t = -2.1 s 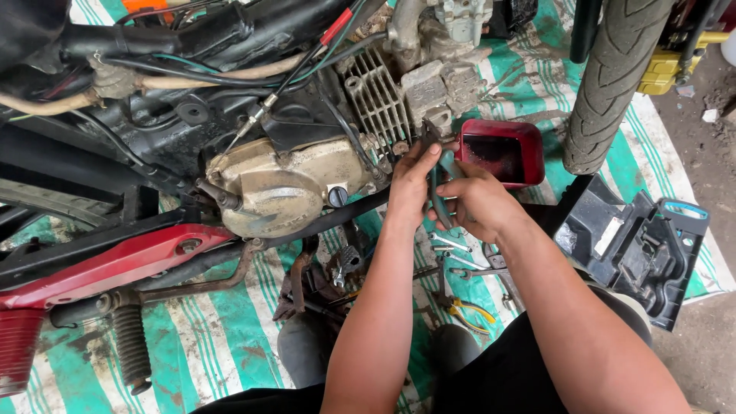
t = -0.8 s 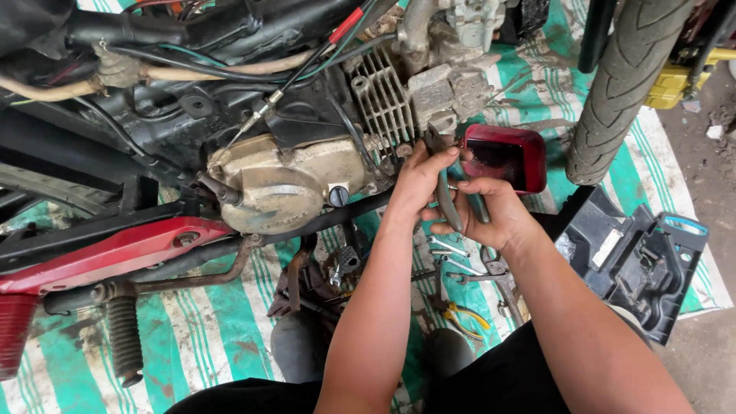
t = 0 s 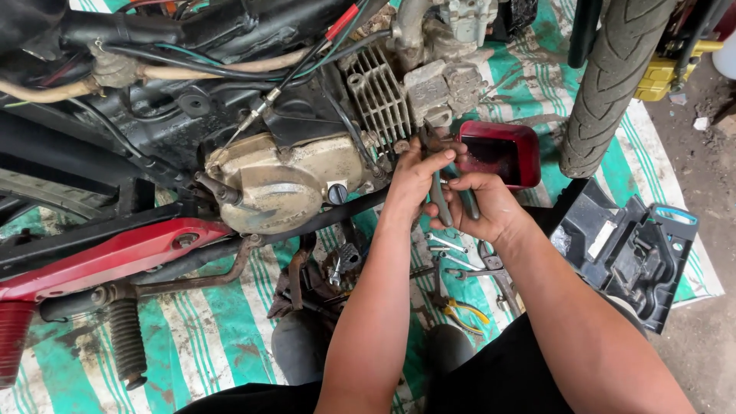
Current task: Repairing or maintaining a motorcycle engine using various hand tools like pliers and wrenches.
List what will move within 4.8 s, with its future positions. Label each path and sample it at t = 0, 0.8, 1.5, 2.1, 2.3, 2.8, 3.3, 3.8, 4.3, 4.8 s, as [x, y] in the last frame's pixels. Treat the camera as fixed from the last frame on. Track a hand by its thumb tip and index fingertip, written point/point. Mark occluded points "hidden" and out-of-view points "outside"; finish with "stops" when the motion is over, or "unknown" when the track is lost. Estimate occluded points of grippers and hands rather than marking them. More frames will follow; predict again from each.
pliers with grimy teal handles: [443, 173] [443, 177] [453, 182] [446, 179] [452, 175] [462, 173] stops
left hand: [462, 154]/[452, 144] [459, 162]/[450, 143] [452, 161]/[447, 167] [454, 151]/[440, 156] [466, 156]/[438, 147] [483, 168]/[458, 154] [465, 163]/[457, 126] [472, 160]/[456, 126] [470, 155]/[449, 133] [469, 161]/[451, 134]
right hand: [453, 182]/[445, 184] [437, 211]/[460, 180] [443, 219]/[443, 200] [444, 216]/[441, 196] [443, 213]/[447, 182] [466, 221]/[468, 190] [469, 205]/[485, 150] [478, 204]/[484, 146] [482, 200]/[478, 162] [477, 196]/[477, 190]

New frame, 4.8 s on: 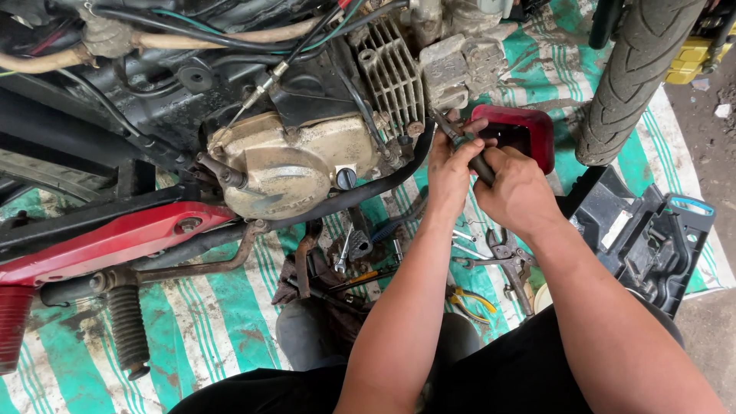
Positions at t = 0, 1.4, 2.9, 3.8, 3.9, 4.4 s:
pliers with grimy teal handles: [469, 151] [497, 161] [478, 145] [477, 135] stops
left hand: [478, 144]/[460, 115] [422, 150]/[422, 156] [419, 146]/[421, 154] [420, 142]/[424, 148] stops
right hand: [486, 181]/[485, 174] [506, 188]/[515, 184] [478, 166]/[488, 167] [493, 163]/[500, 158] [486, 170]/[494, 164] [496, 163]/[496, 156]

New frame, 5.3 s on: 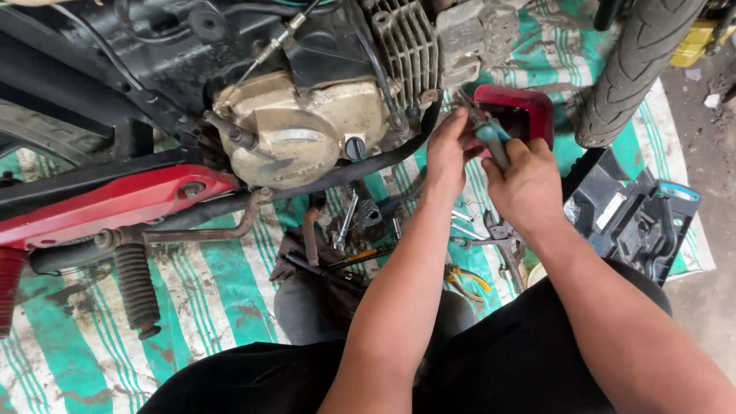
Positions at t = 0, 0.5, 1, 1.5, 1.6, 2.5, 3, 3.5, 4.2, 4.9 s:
pliers with grimy teal handles: [492, 136] [468, 124] [470, 124] [497, 99] [496, 96] [497, 91] [485, 86] [485, 86] [482, 125] [479, 139]
left hand: [460, 103]/[473, 107] [484, 103]/[475, 101] [483, 102]/[474, 115] [476, 85]/[481, 96] [482, 78]/[487, 88] [489, 99]/[478, 90] [485, 96]/[480, 97] [483, 94]/[477, 104] [481, 112]/[467, 110] [480, 117]/[481, 99]
right hand: [483, 166]/[505, 161] [468, 155]/[484, 152] [466, 153]/[475, 152] [504, 111]/[507, 111] [507, 108]/[509, 105] [503, 110]/[522, 104] [500, 106]/[512, 97] [503, 99]/[510, 91] [505, 147]/[504, 100] [487, 175]/[497, 164]

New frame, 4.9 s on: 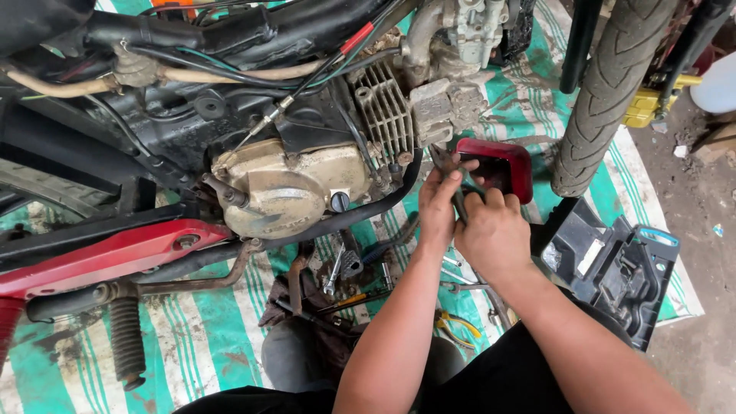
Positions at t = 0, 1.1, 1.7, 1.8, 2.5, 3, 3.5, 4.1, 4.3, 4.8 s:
pliers with grimy teal handles: [459, 192] [445, 182] [443, 181] [441, 180] [437, 185] [439, 186] [437, 185] [444, 190] [448, 204] [470, 198]
left hand: [458, 173]/[459, 156] [472, 171]/[466, 152] [455, 170]/[442, 164] [452, 170]/[435, 169] [442, 177]/[424, 173] [443, 172]/[416, 169] [441, 166]/[416, 167] [451, 175]/[434, 179] [437, 201]/[440, 210] [443, 190]/[445, 200]
right hand: [468, 225]/[476, 215] [448, 209]/[466, 183] [441, 213]/[454, 184] [437, 210]/[446, 185] [431, 222]/[431, 213] [437, 227]/[431, 215] [441, 229]/[437, 211] [443, 233]/[435, 209] [457, 251]/[456, 217] [482, 235]/[483, 201]

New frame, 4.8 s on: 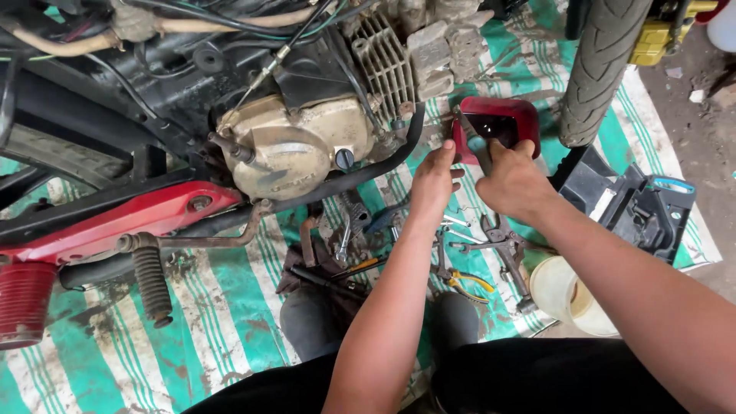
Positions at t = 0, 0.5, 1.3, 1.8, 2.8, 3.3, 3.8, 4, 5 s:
pliers with grimy teal handles: [481, 149] [453, 152] [464, 130] [445, 123] [440, 121] [440, 122] [442, 129] [450, 133] [439, 126]
left hand: [452, 140]/[455, 154] [441, 122]/[441, 123] [459, 112]/[455, 108] [436, 102]/[445, 110] [439, 93]/[449, 97] [445, 101]/[455, 102] [443, 102]/[452, 104] [447, 115]/[453, 112] [437, 101]/[452, 95]
right hand: [494, 185]/[494, 152] [456, 183]/[456, 174] [473, 161]/[473, 120] [435, 159]/[455, 110] [429, 155]/[447, 103] [437, 157]/[450, 106] [443, 158]/[455, 109] [445, 163]/[464, 121] [439, 167]/[453, 107]

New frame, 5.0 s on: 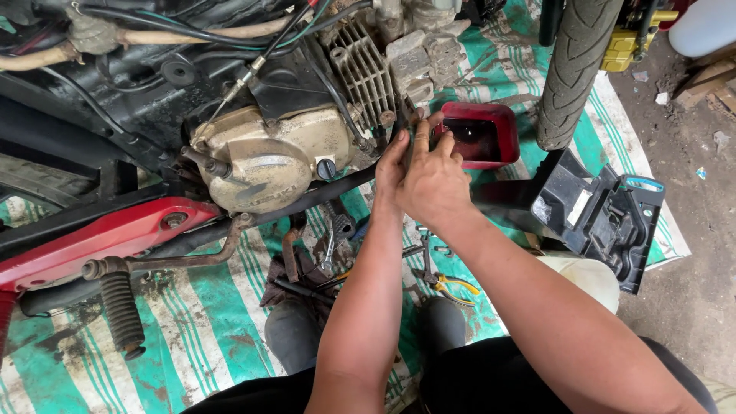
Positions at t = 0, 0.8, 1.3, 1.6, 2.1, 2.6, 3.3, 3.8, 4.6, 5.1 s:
pliers with grimy teal handles: [414, 140] [418, 139] [419, 139] [416, 140] [409, 144] [415, 140] [435, 163] [448, 181] [449, 186] [453, 188]
left hand: [411, 118]/[425, 111] [411, 141]/[424, 107] [426, 120]/[430, 112] [427, 112]/[430, 114] [409, 125]/[419, 124] [416, 127]/[420, 123] [438, 146]/[429, 141] [392, 149]/[401, 160] [383, 163]/[383, 173] [376, 162]/[376, 171]
right hand: [416, 180]/[427, 121] [406, 180]/[417, 168] [410, 174]/[420, 167] [406, 170]/[420, 160] [404, 173]/[432, 140] [419, 181]/[422, 140] [436, 203]/[435, 185] [448, 207]/[447, 196] [447, 207]/[446, 202] [449, 203]/[450, 196]

